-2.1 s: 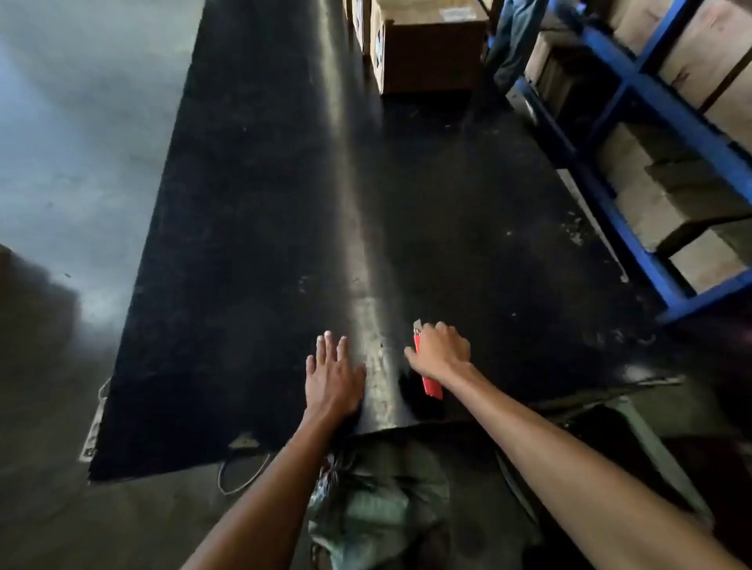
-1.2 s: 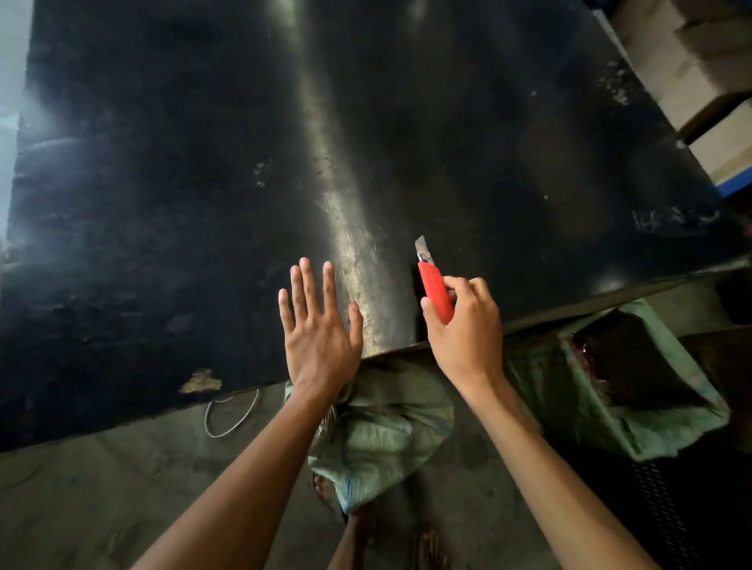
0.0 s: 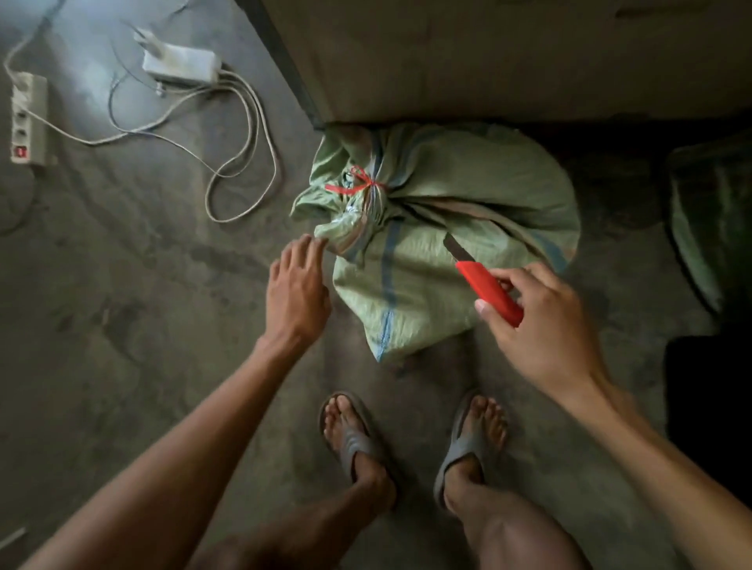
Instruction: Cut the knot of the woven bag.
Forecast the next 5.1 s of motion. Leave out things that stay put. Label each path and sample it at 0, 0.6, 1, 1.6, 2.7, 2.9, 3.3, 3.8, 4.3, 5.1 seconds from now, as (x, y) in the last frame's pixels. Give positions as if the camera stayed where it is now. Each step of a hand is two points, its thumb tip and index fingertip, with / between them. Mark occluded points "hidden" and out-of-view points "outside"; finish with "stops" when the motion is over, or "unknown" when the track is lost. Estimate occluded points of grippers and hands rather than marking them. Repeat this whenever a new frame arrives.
red utility knife: (490, 289) (441, 181) (487, 198) (525, 283) (511, 263) (511, 260) (494, 279) (496, 280) (510, 278) (504, 270)
green woven bag with stripes: (435, 235) (435, 235) (440, 273) (437, 273) (437, 261) (435, 262) (429, 267) (431, 269) (437, 271) (442, 262)
red string tie: (356, 183) hidden hidden (388, 272) (418, 209) (412, 209) (413, 220) (423, 227) (435, 236) (439, 240)
left hand: (313, 294)/(318, 240) (349, 201)/(392, 202) (372, 268)/(398, 223) (397, 164)/(435, 181) (444, 202)/(419, 173) (428, 195)/(412, 163) (415, 184)/(418, 178) (424, 190)/(409, 181) (437, 202)/(410, 184) (445, 214)/(423, 190)
right hand: (476, 306)/(485, 277) (434, 199)/(433, 172) (479, 220)/(480, 186) (518, 316)/(523, 263) (498, 279)/(505, 245) (498, 278)/(506, 244) (476, 291)/(482, 247) (482, 290)/(483, 237) (496, 292)/(493, 243) (490, 287)/(501, 243)

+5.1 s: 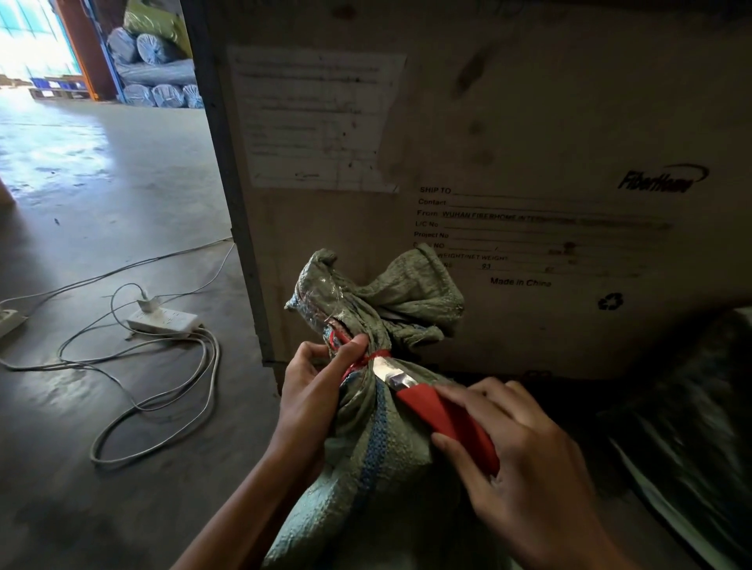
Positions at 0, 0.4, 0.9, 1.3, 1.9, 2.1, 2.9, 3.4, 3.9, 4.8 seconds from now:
red utility knife: (442, 418) (440, 420) (444, 420) (431, 423) (440, 418) (441, 416) (409, 397) (419, 396) (417, 391) (480, 337)
green woven bag with stripes: (376, 464) (373, 461) (375, 462) (372, 454) (378, 452) (381, 450) (369, 464) (374, 453) (376, 462) (405, 486)
red string tie: (362, 358) (358, 359) (368, 357) (363, 353) (370, 350) (373, 350) (348, 351) (360, 343) (356, 340) (381, 404)
left hand: (369, 344)/(352, 351) (365, 345)/(345, 352) (367, 350)/(354, 347) (358, 341)/(344, 350) (367, 343)/(360, 346) (372, 340)/(363, 352) (348, 340)/(344, 366) (358, 339)/(359, 366) (359, 343)/(368, 369) (397, 392)/(382, 404)
right hand: (429, 446)/(432, 386) (427, 447)/(432, 391) (432, 444)/(439, 388) (410, 442)/(422, 398) (434, 432)/(439, 386) (433, 432)/(441, 389) (400, 415)/(403, 370) (415, 411)/(424, 382) (410, 407)/(419, 380) (478, 341)/(467, 324)

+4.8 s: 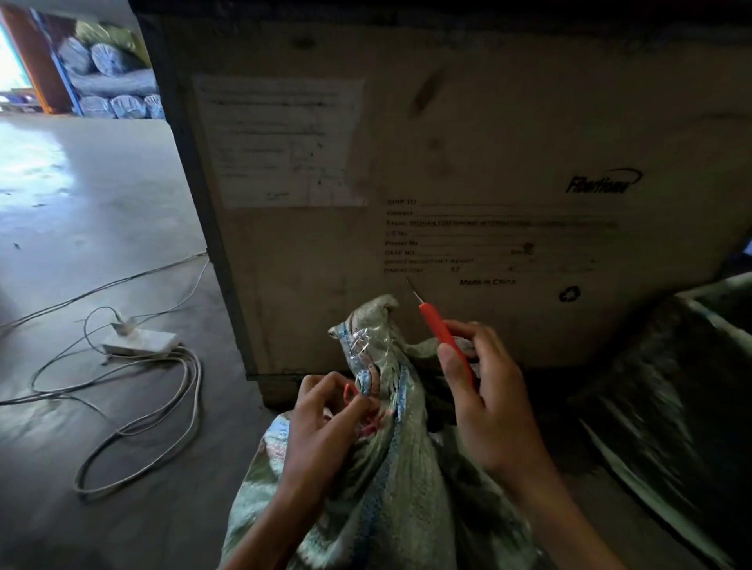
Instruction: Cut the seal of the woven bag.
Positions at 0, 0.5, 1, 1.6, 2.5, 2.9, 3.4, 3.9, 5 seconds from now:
red utility knife: (445, 340) (418, 340) (402, 368) (404, 364) (452, 358) (456, 353) (466, 352) (453, 358) (419, 379)
green woven bag with stripes: (388, 482) (370, 457) (361, 463) (361, 464) (376, 466) (388, 466) (381, 469) (379, 481) (352, 489)
red string tie: (358, 409) (305, 456) stops
left hand: (376, 396)/(362, 408) (336, 349)/(323, 371) (321, 355)/(326, 352) (342, 363)/(337, 353) (350, 365)/(360, 366) (358, 370)/(385, 378) (377, 375)/(372, 384) (374, 409)/(350, 344) (348, 448)/(339, 374)
right hand: (443, 344)/(434, 328) (425, 351)/(401, 340) (414, 376)/(393, 384) (414, 373)/(392, 385) (412, 378)/(426, 344) (422, 370)/(434, 341) (419, 384)/(438, 354) (407, 392)/(420, 354) (386, 408)/(397, 380)

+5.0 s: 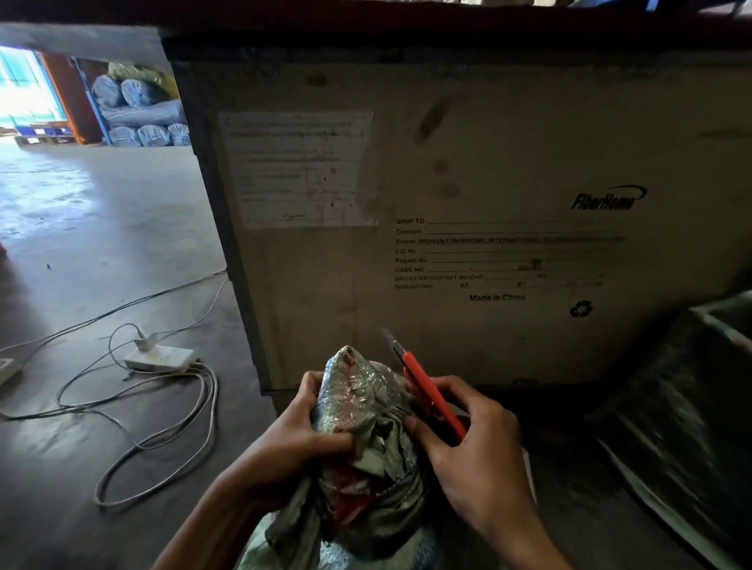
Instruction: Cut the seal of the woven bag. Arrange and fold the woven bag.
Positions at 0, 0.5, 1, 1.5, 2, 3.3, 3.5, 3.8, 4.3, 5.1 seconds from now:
red utility knife: (429, 391) (416, 395) (415, 400) (403, 441) (483, 370) (426, 402) (414, 400) (478, 378) (583, 522) outside
green woven bag with stripes: (364, 499) (353, 470) (358, 478) (357, 486) (393, 494) (366, 493) (367, 491) (396, 495) (413, 551) outside
left hand: (360, 458)/(352, 387) (342, 365)/(340, 368) (337, 374)/(339, 367) (308, 346)/(308, 351) (344, 356)/(362, 371) (313, 356)/(298, 411) (324, 350)/(354, 366) (363, 392)/(320, 341) (468, 439)/(436, 372) (464, 457)/(425, 385)
right hand: (397, 419)/(407, 392) (401, 410)/(402, 398) (402, 418)/(408, 410) (395, 443)/(392, 438) (431, 408)/(441, 372) (399, 443)/(400, 414) (396, 437)/(394, 405) (461, 385)/(468, 368) (573, 523)/(592, 512) (560, 534)/(572, 513)

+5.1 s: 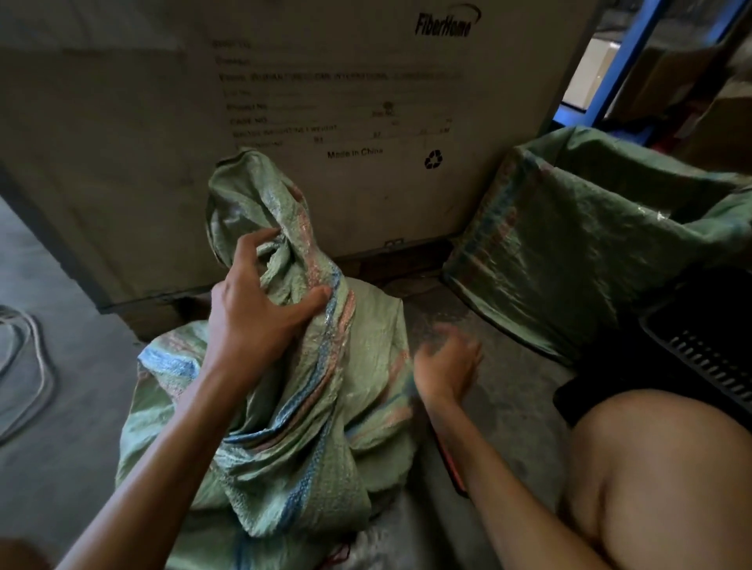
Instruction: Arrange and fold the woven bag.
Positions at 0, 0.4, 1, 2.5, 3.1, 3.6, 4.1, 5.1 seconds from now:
green woven bag with stripes: (294, 400) (250, 354) (248, 350) (277, 348) (282, 344) (294, 338) (300, 353) (294, 368)
left hand: (333, 289)/(283, 232) (298, 237)/(211, 149) (204, 246)/(186, 177) (172, 262)/(187, 228) (132, 231)/(145, 249) (165, 240)/(167, 232) (173, 281)/(175, 272) (223, 296)/(140, 257)
right hand: (427, 344)/(434, 328) (286, 203)/(298, 218) (267, 220)/(267, 239) (326, 243)/(303, 222) (368, 228)/(377, 222) (398, 203)/(379, 222) (379, 238)/(387, 241) (348, 304)/(372, 256)

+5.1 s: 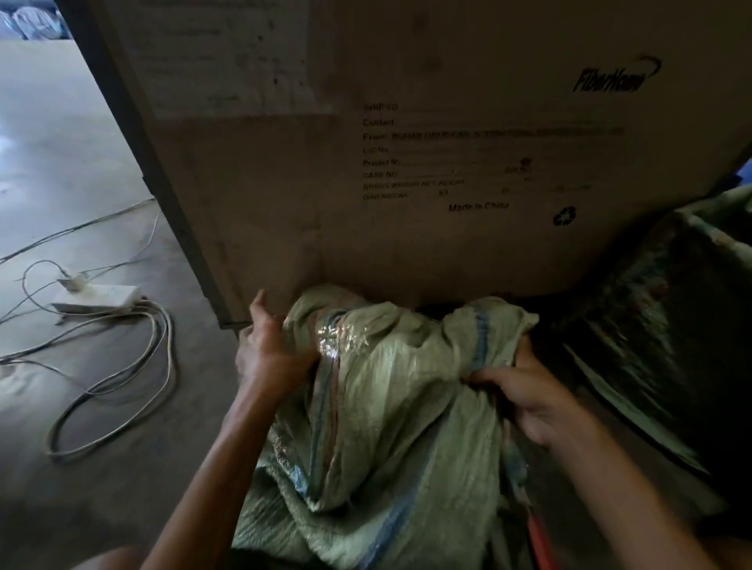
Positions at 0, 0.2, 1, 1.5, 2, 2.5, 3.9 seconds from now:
left hand: (329, 343)/(262, 293) (329, 355)/(286, 382) unknown
right hand: (455, 376)/(485, 320) (444, 367)/(448, 356) unknown

